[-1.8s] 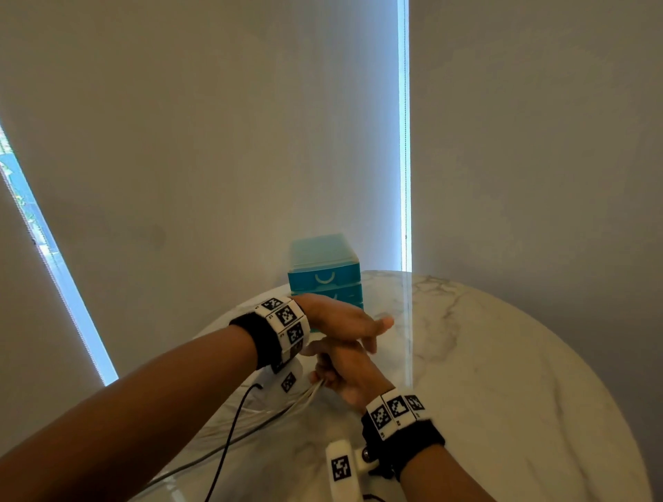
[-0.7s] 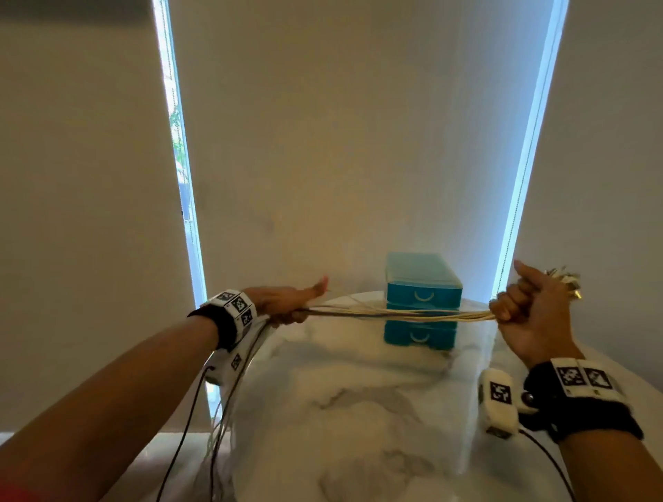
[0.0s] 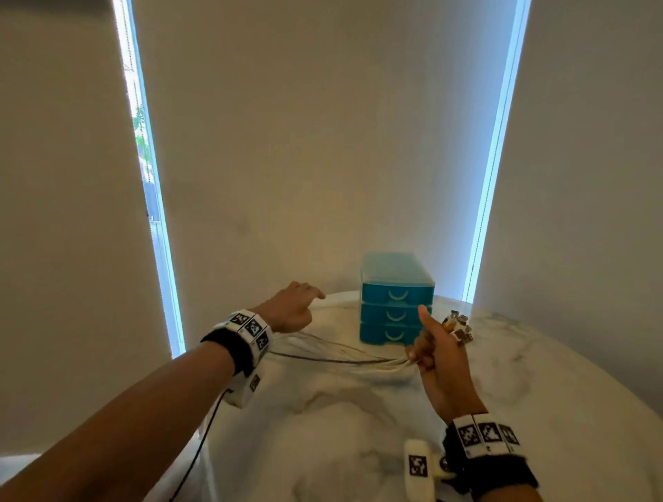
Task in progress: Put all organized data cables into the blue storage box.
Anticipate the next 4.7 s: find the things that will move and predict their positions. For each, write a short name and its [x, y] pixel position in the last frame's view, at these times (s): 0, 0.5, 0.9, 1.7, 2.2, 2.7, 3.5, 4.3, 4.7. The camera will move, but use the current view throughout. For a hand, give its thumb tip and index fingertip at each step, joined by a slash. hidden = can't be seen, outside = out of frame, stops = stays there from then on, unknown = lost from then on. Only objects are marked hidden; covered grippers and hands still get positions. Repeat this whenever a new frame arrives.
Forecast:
bundle of white data cables: [378, 362] [436, 351] [420, 351] [407, 342] [427, 316] [433, 322] [447, 334] [459, 339] [462, 348]
left hand: [305, 311]/[320, 300] [430, 326]/[423, 366] [407, 329]/[397, 343] [414, 307]/[387, 328] [414, 297]/[402, 337] [412, 322]/[408, 352] [429, 319]/[432, 313] [461, 322]/[461, 315] [477, 334]/[479, 327]
right hand: [418, 313]/[426, 338] [465, 315]/[464, 344] [513, 312]/[512, 307] [417, 319]/[399, 352] [467, 309]/[448, 320] [470, 324]/[439, 330] [431, 327]/[426, 350] [407, 338]/[406, 353] [402, 338]/[400, 365]

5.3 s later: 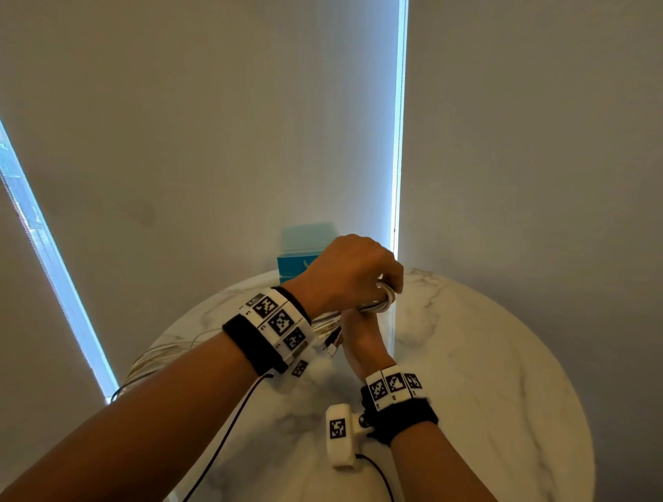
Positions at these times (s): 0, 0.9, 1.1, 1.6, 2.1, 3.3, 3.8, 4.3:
bundle of white data cables: [378, 303] [371, 295] [376, 297] [363, 338] [379, 286] [326, 322] [335, 311] [340, 340]
left hand: [389, 288]/[405, 284] [311, 313]/[313, 320] [322, 312]/[324, 315] [315, 348]/[306, 351] [322, 296]/[303, 320] [357, 301]/[338, 291] [333, 303]/[352, 281] [332, 308]/[361, 291]
right hand: [340, 310]/[331, 310] [356, 289]/[331, 304] [360, 288]/[335, 298] [378, 307]/[380, 314] [368, 275]/[363, 304] [322, 346]/[321, 344] [323, 347]/[330, 342] [330, 325]/[328, 335]

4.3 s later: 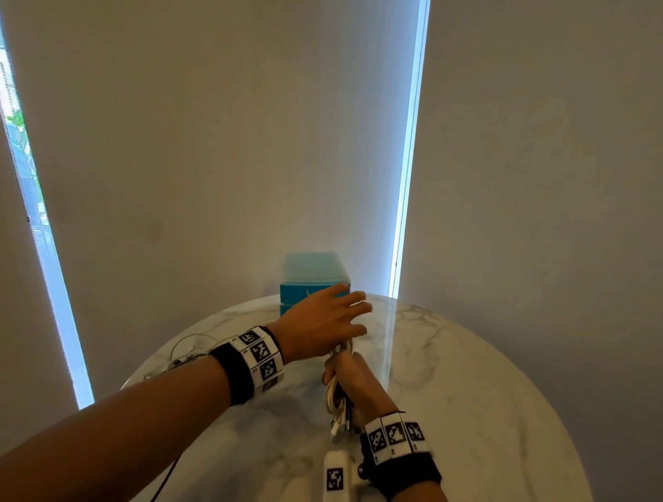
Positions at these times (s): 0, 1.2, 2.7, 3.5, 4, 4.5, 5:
bundle of white data cables: [338, 378] [333, 345] [361, 325] [365, 335] stops
left hand: [333, 342]/[363, 327] [320, 339]/[314, 337] [342, 299]/[350, 305] [343, 321]/[351, 338] [361, 333]/[378, 310] [375, 324]/[367, 319] [365, 325]/[373, 319]
right hand: [329, 361]/[326, 372] [326, 331]/[328, 374] [359, 323]/[342, 356] [351, 317]/[339, 340] [349, 335]/[346, 348] [321, 326]/[329, 329] [329, 336]/[336, 346]

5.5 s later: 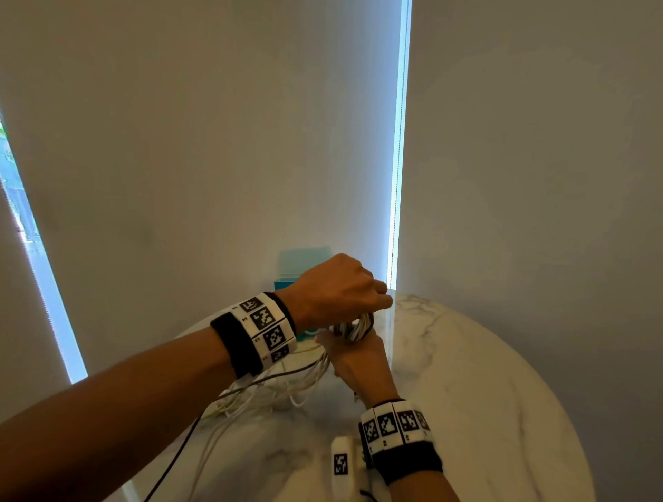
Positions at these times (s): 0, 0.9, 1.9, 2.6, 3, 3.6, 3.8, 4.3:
bundle of white data cables: [357, 329] [385, 319] [405, 332] [398, 258] [381, 242] [386, 243] [387, 242] [369, 236]
left hand: [349, 306]/[364, 298] [385, 320]/[401, 281] [274, 258]/[270, 282] [217, 330]/[252, 321] [210, 294]/[217, 316] [193, 311]/[211, 284] [232, 362]/[210, 294] [263, 258]/[276, 266]
right hand: [320, 330]/[332, 336] [353, 318]/[352, 326] [396, 307]/[400, 308] [383, 251]/[381, 237] [368, 228]/[371, 213] [364, 229]/[365, 217] [370, 231]/[370, 218] [356, 242]/[346, 232]

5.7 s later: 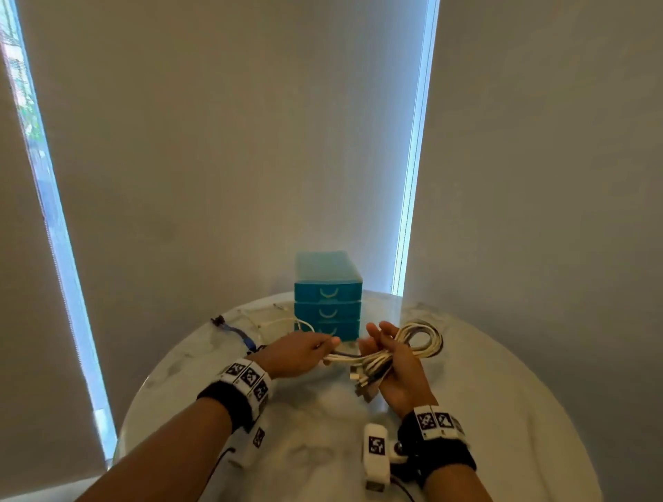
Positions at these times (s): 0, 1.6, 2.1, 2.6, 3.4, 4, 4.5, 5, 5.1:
bundle of white data cables: [394, 352] [354, 374] [361, 374] [360, 357] [356, 353] [363, 353] [390, 347] [397, 350] [397, 350]
left hand: [339, 340]/[329, 361] [383, 299]/[367, 317] [361, 341]/[365, 329] [358, 319]/[363, 322] [347, 353]/[375, 338] [358, 302]/[362, 310] [380, 327]/[392, 294] [390, 331]/[394, 328] [390, 334]/[390, 337]
right hand: [377, 333]/[376, 326] [366, 309]/[327, 335] [344, 378]/[345, 373] [335, 373]/[331, 367] [327, 351]/[326, 369] [363, 314]/[341, 359] [408, 313]/[373, 343] [404, 309]/[386, 342] [390, 312]/[377, 345]

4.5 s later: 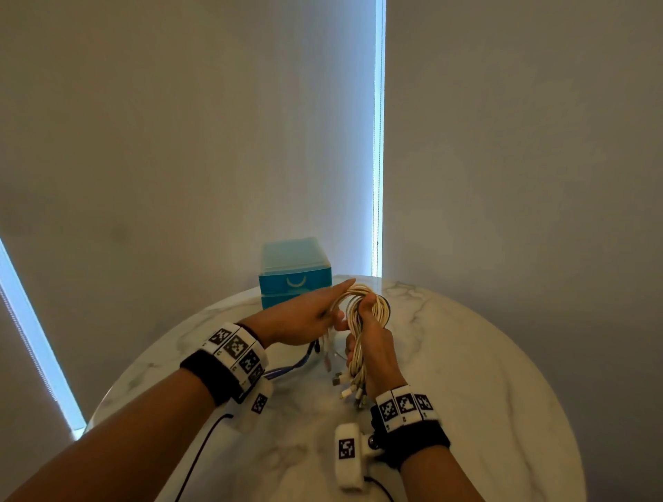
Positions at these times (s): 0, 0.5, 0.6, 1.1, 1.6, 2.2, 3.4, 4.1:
bundle of white data cables: [359, 331] [367, 333] [367, 334] [366, 325] [347, 319] [372, 327] [369, 328] [398, 329]
left hand: [347, 311]/[358, 276] [357, 315]/[363, 311] [357, 318]/[360, 321] [359, 302]/[336, 302] [349, 290]/[364, 293] [356, 324]/[362, 327] [349, 348]/[337, 349] [322, 349]/[321, 363]
right hand: [375, 293]/[342, 329] [371, 290]/[355, 326] [355, 295]/[347, 330] [345, 301]/[346, 313] [313, 324]/[324, 318] [347, 304]/[343, 309] [349, 296]/[347, 330] [384, 304]/[381, 321]

